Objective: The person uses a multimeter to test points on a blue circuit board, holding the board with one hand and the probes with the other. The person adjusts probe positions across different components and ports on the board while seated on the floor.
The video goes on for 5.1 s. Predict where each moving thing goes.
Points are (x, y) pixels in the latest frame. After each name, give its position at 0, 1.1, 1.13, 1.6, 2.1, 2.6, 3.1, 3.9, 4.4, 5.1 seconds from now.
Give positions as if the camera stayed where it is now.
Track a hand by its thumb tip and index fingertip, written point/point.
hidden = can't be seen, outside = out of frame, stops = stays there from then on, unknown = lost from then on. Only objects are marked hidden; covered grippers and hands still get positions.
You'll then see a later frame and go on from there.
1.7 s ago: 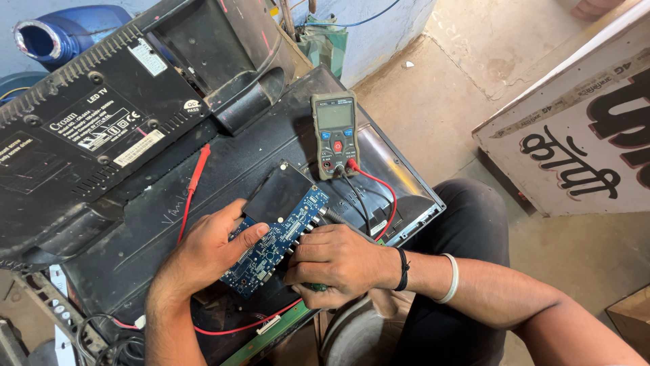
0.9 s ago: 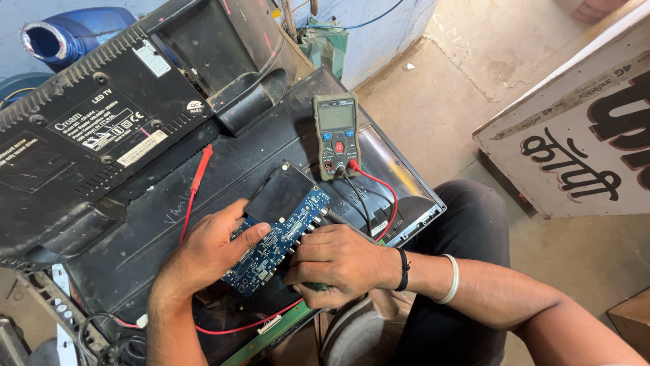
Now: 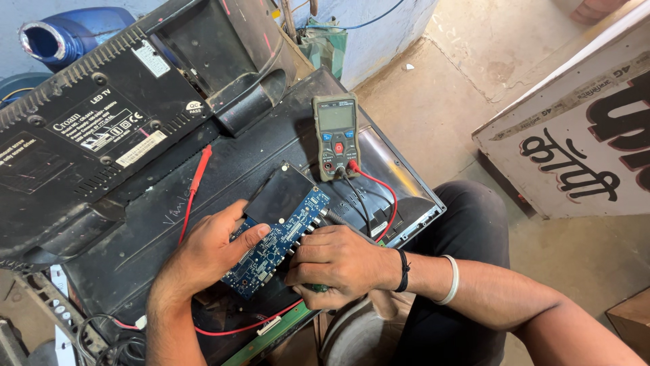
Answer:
green-handled screwdriver: (317, 288) (317, 289) (317, 288) (317, 286) (317, 286) (316, 287) (316, 286) (353, 243) (358, 218) (344, 226)
right hand: (300, 286)/(292, 282) (301, 284)/(293, 281) (301, 285)/(293, 281) (300, 284)/(293, 280) (301, 284)/(293, 280) (300, 283)/(292, 279) (300, 284)/(294, 279) (328, 245)/(327, 238) (340, 213)/(341, 207) (324, 219)/(327, 214)

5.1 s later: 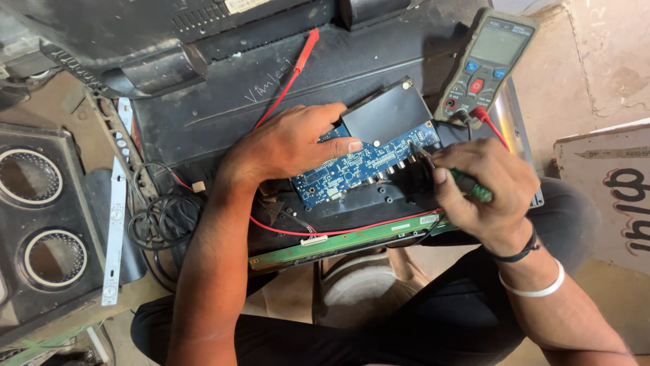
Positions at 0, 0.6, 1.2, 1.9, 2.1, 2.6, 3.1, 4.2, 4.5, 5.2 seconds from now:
blue circuit board: (368, 158) (367, 154) (362, 154) (362, 156) (364, 155) (362, 155) (364, 158) (411, 199) (433, 181) (412, 190)
green-handled screwdriver: (459, 179) (447, 194) (442, 184) (439, 177) (433, 196) (477, 192) (649, 106) (582, 127) (573, 155) (515, 237)
left hand: (357, 144)/(325, 132) (357, 143)/(326, 132) (350, 145)/(332, 129) (351, 145)/(333, 130) (352, 146)/(331, 132) (352, 146)/(328, 134) (354, 145)/(333, 126) (400, 162)/(388, 110) (441, 220)/(434, 195) (492, 311)/(449, 279)
right hand: (439, 162)/(445, 158) (427, 179)/(430, 175) (422, 170)/(426, 165) (420, 168)/(423, 159) (413, 186)/(416, 177) (453, 176)/(461, 166) outside (604, 122)/(605, 99) (597, 159)/(581, 147) (469, 213)/(476, 201)

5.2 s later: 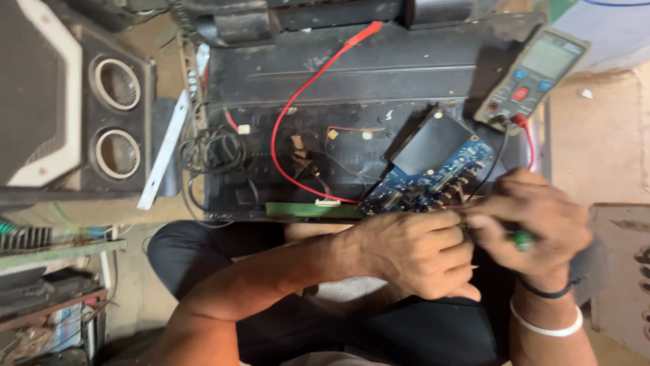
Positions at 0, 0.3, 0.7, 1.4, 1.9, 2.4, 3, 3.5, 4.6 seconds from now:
blue circuit board: (432, 175) (432, 175) (443, 175) (428, 145) (415, 143) (396, 143) stops
green-handled screwdriver: (513, 234) (583, 187) outside (637, 119) (553, 153) (421, 180) (288, 127) hidden (261, 114)
grey digital multimeter: (531, 78) (531, 78) (531, 78) (531, 78) (531, 78) (531, 78) (531, 78) (531, 78) (556, 137)
black test probe: (459, 193) (459, 193) (459, 193) (459, 193) (459, 193) (459, 193) (459, 193) (459, 193) (442, 196)
left hand: (475, 300)/(443, 262) (458, 230)/(455, 190) (440, 212)/(411, 132) (424, 184)/(390, 95) (435, 186)/(402, 140) (421, 196)/(411, 172) (294, 136)/(273, 118) (306, 95)/(290, 78) (555, 133)/(559, 77)
right hand: (477, 205)/(486, 197) (638, 135)/(638, 130) (631, 126)/(646, 120) (626, 136)/(641, 114) (534, 168)/(559, 153) (430, 208)/(439, 202) (460, 177)/(474, 168) (451, 180)/(459, 154) (442, 208)/(435, 180)

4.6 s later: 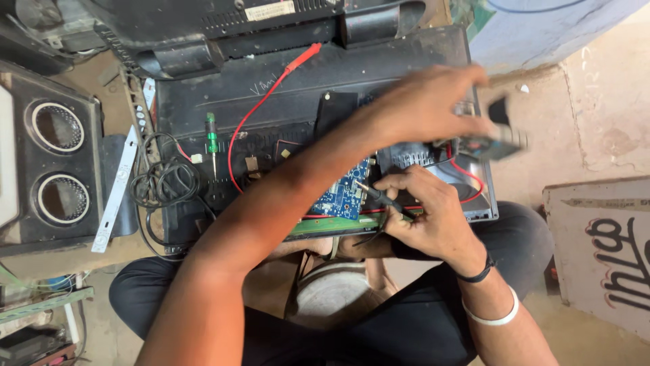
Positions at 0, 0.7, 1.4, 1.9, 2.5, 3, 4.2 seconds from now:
grey digital multimeter: (487, 132) (354, 32) (323, 49) (372, 25) (373, 38) (367, 36) (367, 36)
black test probe: (388, 201) (469, 196) (489, 142) (483, 140) (475, 136) (481, 130) (409, 186)
red test probe: (304, 57) (304, 57) (304, 57) (304, 57) hidden hidden (340, 59)
left hand: (483, 130)/(480, 78) (339, 65)/(338, 35) (316, 80)/(311, 45) (361, 51)/outside (352, 50)/(342, 26) (308, 37)/(283, 32) (320, 37)/(345, 36)
right hand: (392, 212)/(381, 186) (474, 198)/(479, 168) (495, 153)/(508, 117) (492, 149)/(499, 115) (482, 143)/(502, 110) (490, 145)/(493, 117) (390, 185)/(392, 169)

